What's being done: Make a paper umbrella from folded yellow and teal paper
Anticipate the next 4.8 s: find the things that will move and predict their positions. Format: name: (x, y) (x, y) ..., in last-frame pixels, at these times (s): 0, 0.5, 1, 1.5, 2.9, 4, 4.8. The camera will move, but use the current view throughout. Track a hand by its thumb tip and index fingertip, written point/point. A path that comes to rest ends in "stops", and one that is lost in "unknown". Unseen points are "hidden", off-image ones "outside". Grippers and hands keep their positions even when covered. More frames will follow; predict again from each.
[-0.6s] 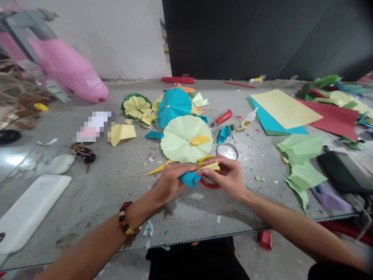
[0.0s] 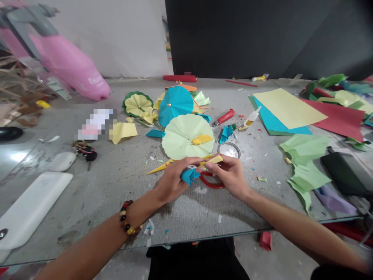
folded teal paper cone: (189, 176) (194, 173) (192, 179) (184, 163) (194, 164) (195, 167) (196, 167)
folded pale yellow paper cone: (213, 160) (211, 168) (208, 175) (205, 171) (208, 163) (205, 166) (204, 166)
left hand: (196, 173)/(201, 162) (206, 183)/(206, 165) (203, 178)/(208, 168) (195, 164)/(193, 153) (201, 170)/(195, 166) (202, 171)/(187, 178) (196, 173)/(189, 176)
right hand: (206, 165)/(205, 167) (202, 173)/(201, 173) (199, 178)/(199, 180) (197, 177)/(196, 175) (202, 169)/(201, 172) (200, 171)/(206, 177) (200, 172)/(199, 174)

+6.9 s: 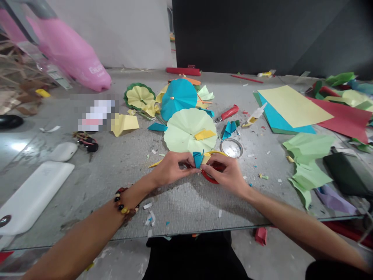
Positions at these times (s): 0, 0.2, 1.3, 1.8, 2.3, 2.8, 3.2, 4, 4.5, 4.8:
folded teal paper cone: (198, 159) (196, 156) (194, 164) (194, 162) (197, 160) (198, 146) (201, 145) (211, 157) (214, 159) (212, 156)
folded pale yellow paper cone: (206, 159) (208, 158) (203, 163) (203, 162) (206, 156) (215, 141) (215, 144) stops
left hand: (200, 172)/(194, 170) (202, 170)/(195, 168) (200, 177)/(194, 172) (200, 174)/(193, 173) (202, 172)/(197, 171) (200, 164)/(198, 156) (200, 164)/(200, 152) (199, 166)/(202, 161) (200, 166)/(203, 160) (199, 164)/(199, 161)
right hand: (202, 166)/(203, 169) (204, 163)/(203, 163) (201, 172)/(201, 171) (202, 170)/(199, 169) (206, 164)/(202, 158) (216, 148)/(213, 138) (216, 153)/(216, 137) (209, 161)/(207, 157) (208, 164)/(209, 160) (209, 162)/(214, 152)

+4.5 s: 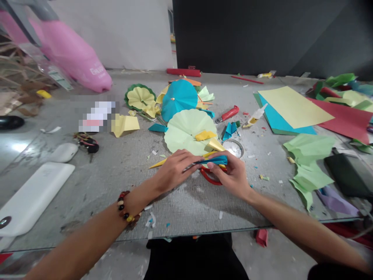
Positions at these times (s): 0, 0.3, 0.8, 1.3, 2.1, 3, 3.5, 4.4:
folded teal paper cone: (214, 160) (213, 157) (210, 160) (211, 163) (206, 162) (202, 163) stops
right hand: (208, 165)/(209, 161) (209, 163)/(214, 153) (207, 166)/(206, 155) (207, 166)/(206, 159) (214, 164)/(209, 158) (211, 167)/(204, 162) (213, 166)/(206, 165) (207, 167)/(202, 164)

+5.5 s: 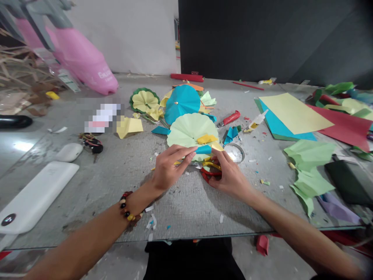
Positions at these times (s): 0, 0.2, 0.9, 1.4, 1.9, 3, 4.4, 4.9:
folded teal paper cone: (203, 150) (201, 147) (202, 149) (203, 152) (200, 144) (211, 158) (212, 170) (212, 173)
scissors with red and yellow handles: (206, 170) (205, 169) (213, 151) (230, 153) (219, 157) (224, 162) (220, 170) (219, 176)
left hand: (193, 154)/(198, 148) (190, 154)/(197, 148) (191, 158)/(193, 154) (192, 159)/(193, 155) (191, 154)/(191, 152) (204, 171)/(202, 169) (206, 174)/(206, 164) (205, 173)/(206, 182)
right hand: (213, 177)/(208, 150) (215, 178)/(204, 160) (219, 165)/(218, 146) (217, 159)/(228, 139) (208, 168)/(217, 145) (208, 173)/(217, 162) (209, 177)/(218, 166) (209, 183)/(218, 168)

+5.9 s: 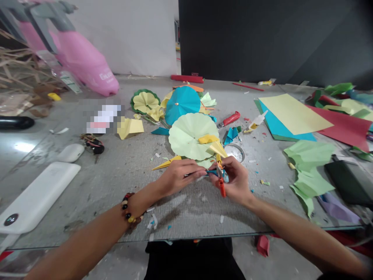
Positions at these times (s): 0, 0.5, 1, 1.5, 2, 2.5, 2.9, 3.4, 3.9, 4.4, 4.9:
folded teal paper cone: (212, 172) (213, 168) (214, 166) (212, 168) (208, 155) (197, 142) (188, 138) (187, 138) (188, 139) (190, 140) (198, 144)
scissors with red and yellow handles: (220, 173) (225, 165) (223, 167) (220, 169) (225, 158) (220, 159) (219, 162) (231, 156) (239, 154) (226, 152) (241, 144)
left hand: (204, 173)/(207, 175) (203, 176)/(211, 167) (201, 172)/(209, 168) (204, 173)/(206, 171) (200, 162)/(201, 165) (193, 153)/(196, 155) (185, 151)/(190, 151) (184, 151)/(189, 152) (185, 151)/(190, 152) (187, 153)/(191, 154) (193, 155)/(196, 158)
right hand: (210, 178)/(218, 168) (211, 173)/(223, 165) (209, 172)/(223, 164) (206, 176)/(219, 166) (210, 169)/(222, 160) (208, 170)/(216, 160) (207, 173)/(215, 161) (215, 167)/(215, 147) (219, 162)/(226, 144) (217, 159)/(225, 151) (220, 155)/(231, 149)

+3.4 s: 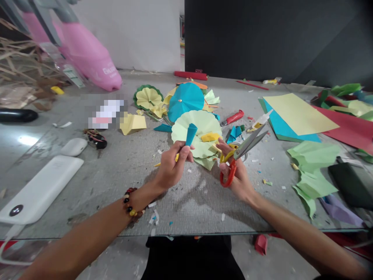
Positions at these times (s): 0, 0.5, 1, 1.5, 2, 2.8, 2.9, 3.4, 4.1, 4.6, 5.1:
folded teal paper cone: (191, 135) (191, 136) (194, 137) (202, 141) (206, 144) (214, 156) (213, 155) (213, 156) (211, 154) (202, 145) (204, 146)
folded pale yellow paper cone: (215, 146) (215, 146) (215, 146) (216, 145) (212, 158) (205, 150) (205, 149) (208, 154) (214, 163) (212, 157) (213, 165)
scissors with red and yellow handles: (234, 155) (242, 153) (229, 151) (244, 143) (239, 146) (235, 149) (233, 151) (224, 157) (236, 150) (236, 148) (239, 146)
left hand: (187, 148)/(192, 149) (188, 148)/(193, 149) (190, 150)/(194, 151) (197, 153)/(199, 156) (200, 156)/(205, 156) (207, 164)/(210, 165) (207, 164)/(209, 164) (208, 168)/(212, 167) (206, 165)/(208, 168) (201, 155)/(205, 162) (204, 154)/(202, 163)
right hand: (218, 165)/(218, 146) (222, 160)/(229, 142) (220, 157)/(228, 149) (223, 153)/(234, 148) (217, 165)/(226, 156) (215, 161)/(221, 153) (215, 160)/(223, 152) (209, 167)/(220, 159) (217, 161)/(225, 154) (217, 162)/(222, 154) (218, 160)/(225, 151)

